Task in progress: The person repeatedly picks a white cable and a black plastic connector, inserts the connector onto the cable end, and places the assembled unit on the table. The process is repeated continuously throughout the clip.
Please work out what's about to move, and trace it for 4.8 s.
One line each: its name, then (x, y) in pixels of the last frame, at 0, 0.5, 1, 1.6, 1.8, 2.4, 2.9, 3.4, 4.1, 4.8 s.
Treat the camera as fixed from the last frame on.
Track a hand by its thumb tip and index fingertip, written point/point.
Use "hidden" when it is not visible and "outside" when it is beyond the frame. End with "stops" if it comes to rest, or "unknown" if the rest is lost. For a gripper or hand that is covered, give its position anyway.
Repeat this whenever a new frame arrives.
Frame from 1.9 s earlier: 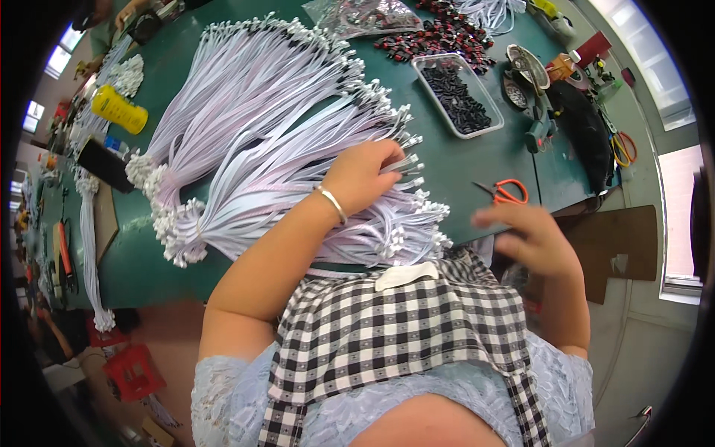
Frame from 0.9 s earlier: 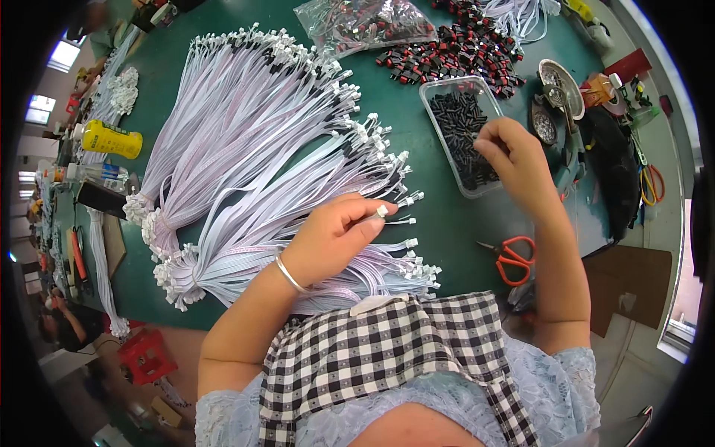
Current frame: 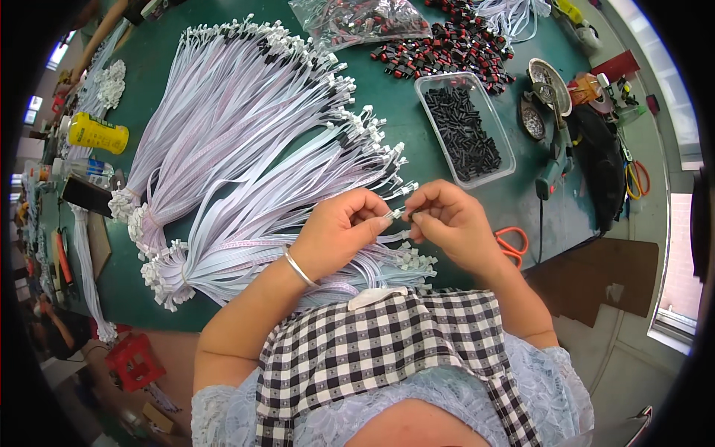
white flat cable: (388, 217) (388, 217) (391, 209) (390, 215) (389, 214) (390, 213) (388, 212) (389, 209) (378, 198) hidden
small black sleeve connector: (404, 212) (404, 215) (409, 192) (401, 208) (401, 207) (400, 204) (395, 208) (395, 206) (385, 198) hidden
left hand: (386, 224)/(384, 217) (387, 221)/(384, 216) (385, 211)/(383, 205) (383, 220)/(382, 215) (382, 220)/(382, 215) (384, 219)/(382, 213) (384, 218)/(384, 213) (385, 215)/(386, 203) (372, 207)/(384, 181) (315, 169)/(328, 139)
right hand: (417, 217)/(411, 208) (411, 213)/(403, 204) (415, 192)/(400, 186) (406, 212)/(408, 204) (405, 212)/(406, 204) (404, 211)/(407, 204) (403, 210)/(405, 204) (405, 208)/(406, 202) (396, 204)/(396, 198) (370, 148)/(366, 142)

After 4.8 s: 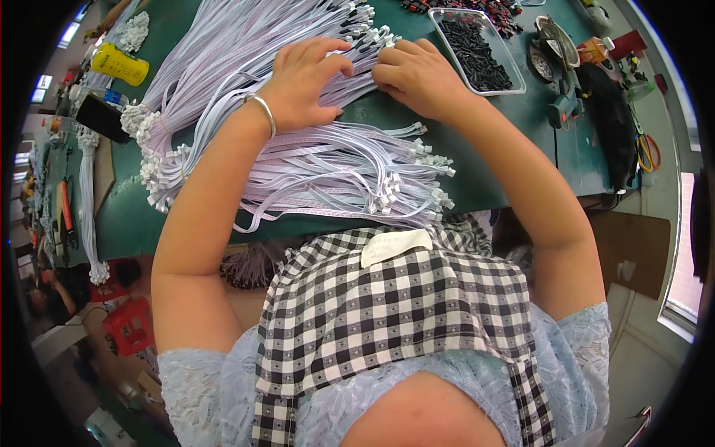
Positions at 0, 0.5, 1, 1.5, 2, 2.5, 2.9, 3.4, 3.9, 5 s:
tied bundle of white cables: (302, 151) (288, 134) (254, 151) (265, 151) (277, 141) (292, 172) (302, 163) (280, 112) (284, 121) (284, 121)
left hand: (330, 107)/(345, 73) (316, 86)/(327, 55) (308, 82)/(316, 55) (309, 79)/(318, 52) (312, 81)/(321, 56) (341, 134)/(364, 112) (370, 116)/(371, 106) (411, 112)/(407, 116) (410, 139)/(420, 136) (402, 133)/(403, 131)
right hand: (385, 88)/(381, 80) (356, 70)/(356, 58) (356, 208)/(341, 194) (425, 175)/(409, 153) (381, 194)/(368, 153) (385, 227)/(364, 188) (392, 231)/(365, 192) (410, 190)/(394, 151) (445, 143)/(444, 133) (416, 135)/(421, 117)

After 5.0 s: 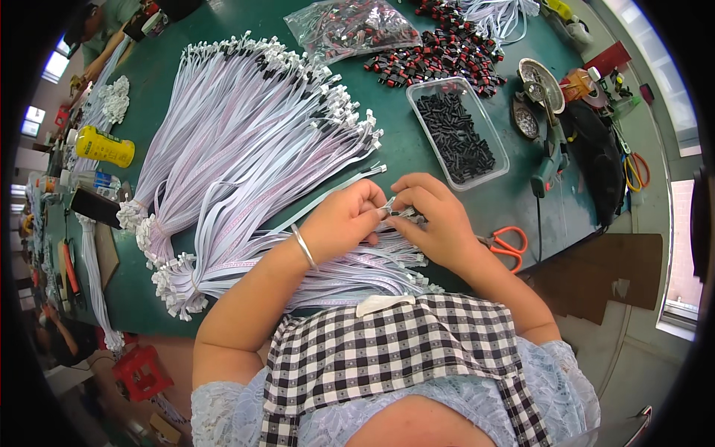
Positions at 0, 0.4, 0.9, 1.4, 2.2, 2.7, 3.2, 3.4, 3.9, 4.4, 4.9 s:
clear plastic tray of black sleeves: (457, 134) (457, 134) (468, 124) (465, 130) stops
white flat cable: (385, 207) (388, 210) (384, 206) (387, 206) (386, 212) (383, 215) (387, 204) (392, 212) (375, 202) (363, 195) (361, 193)
small black sleeve connector: hidden hidden hidden hidden hidden hidden (472, 132) (474, 132) (476, 141) (405, 190) (396, 190)
left hand: (383, 215)/(384, 209) (386, 221)/(384, 213) (389, 217)/(383, 210) (388, 212)/(387, 207) (382, 214)/(388, 209) (371, 227)/(378, 211) (373, 211)/(385, 194) (380, 217)/(384, 206) (379, 217)/(381, 197) (375, 204)/(373, 200) (374, 201)/(372, 200)
right hand: (396, 220)/(400, 205) (401, 207)/(402, 202) (419, 193)/(420, 182) (398, 207)/(401, 202) (471, 141)/(470, 131) (473, 131)/(472, 126) (478, 131)/(484, 127) (476, 136)/(481, 134) (483, 147)/(480, 135) (413, 194)/(410, 185) (403, 197)/(401, 187)

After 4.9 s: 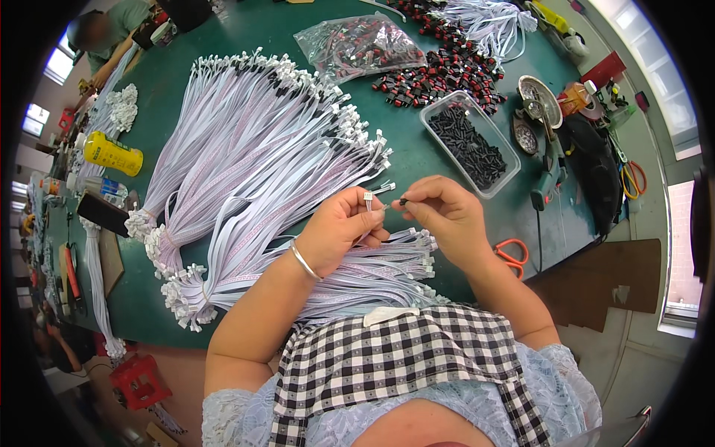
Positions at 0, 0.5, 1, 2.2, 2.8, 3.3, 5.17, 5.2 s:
white flat cable: (369, 205) (375, 207) (376, 209) (382, 216) (370, 192) hidden hidden hidden
small black sleeve connector: (402, 201) (400, 207) (399, 210) (374, 218) hidden hidden hidden hidden
left hand: (381, 211)/(379, 211) (386, 214)/(384, 215) (385, 218)/(384, 215) (371, 230)/(377, 204) (354, 185)/(356, 180) (373, 210)/(370, 203) (380, 214)/(376, 213) (379, 213)/(377, 212)
right hand: (409, 208)/(407, 198) (405, 208)/(405, 202) (404, 212)/(403, 206) (393, 213)/(386, 182) (394, 190)/(388, 149) (474, 161)/(472, 151) (402, 206)/(396, 197) (402, 206)/(396, 195)

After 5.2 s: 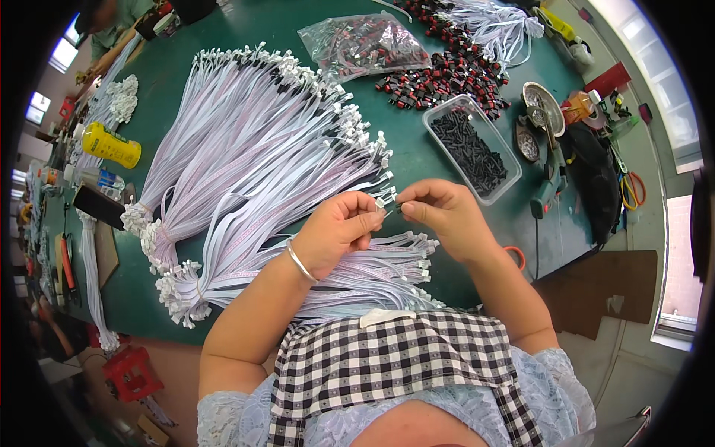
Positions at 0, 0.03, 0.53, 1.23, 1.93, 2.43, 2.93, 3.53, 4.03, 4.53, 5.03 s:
white flat cable: (380, 206) (380, 206) (384, 208) (384, 207) (386, 213) (389, 189) hidden hidden hidden hidden hidden
small black sleeve connector: (398, 201) (398, 201) (397, 203) (391, 206) (375, 218) (383, 193) hidden hidden hidden hidden hidden
white flat cable: hidden hidden hidden hidden hidden hidden hidden (396, 232) (383, 225) (386, 226) (388, 230)
small black sleeve connector: hidden hidden hidden hidden hidden hidden hidden (470, 152) (439, 199) (395, 226) (398, 229)
left hand: (381, 216)/(378, 214) (381, 214)/(378, 213) (379, 212)/(380, 213) (380, 214)/(379, 212) (373, 227)/(377, 200) (372, 192)/(374, 179) (383, 238)/(384, 231) (391, 239)/(393, 229) (387, 237)/(379, 229) (391, 237)/(384, 229) (390, 242)/(384, 233)
right hand: (404, 208)/(398, 199) (404, 208)/(398, 197) (405, 206)/(401, 194) (399, 207)/(395, 199) (394, 214)/(390, 188) (409, 191)/(405, 155) (472, 166)/(472, 157) (473, 153)/(476, 148) (445, 204)/(447, 194) (405, 228)/(399, 220) (406, 230)/(403, 226)

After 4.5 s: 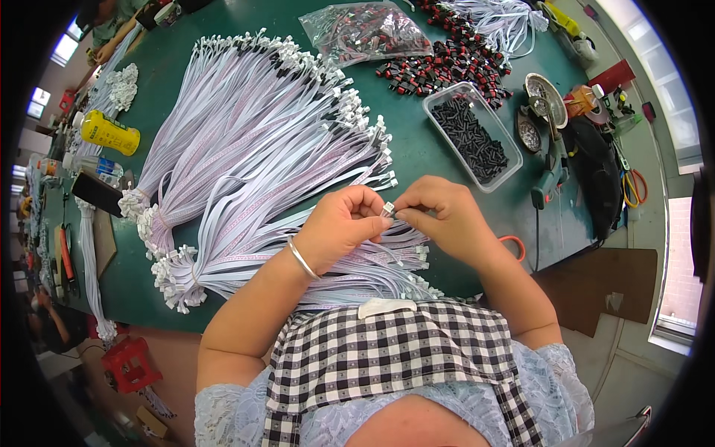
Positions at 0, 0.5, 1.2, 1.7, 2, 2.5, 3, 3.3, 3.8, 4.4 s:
white flat cable: (385, 211) (388, 215) (385, 227) (377, 205) (376, 202) (377, 202) (379, 203) (379, 204) (386, 208) (394, 196)
small black sleeve connector: (395, 211) (398, 214) (397, 227) (402, 211) (402, 207) (396, 201) (394, 203) (393, 205) (388, 211) (387, 203)
left hand: (390, 223)/(383, 214) (390, 228)/(384, 220) (383, 239)/(384, 234) (385, 216)/(384, 211) (383, 215)/(382, 206) (383, 213)/(383, 203) (383, 214)/(383, 203) (383, 215)/(383, 204) (371, 221)/(380, 205) (374, 206)/(377, 192)
right hand: (405, 214)/(399, 205) (406, 216)/(404, 212) (406, 228)/(403, 228) (404, 209)/(406, 205) (405, 208)/(408, 202) (402, 204)/(398, 194) (399, 206)/(397, 197) (402, 208)/(397, 200) (399, 211)/(396, 198) (393, 210)/(390, 172)

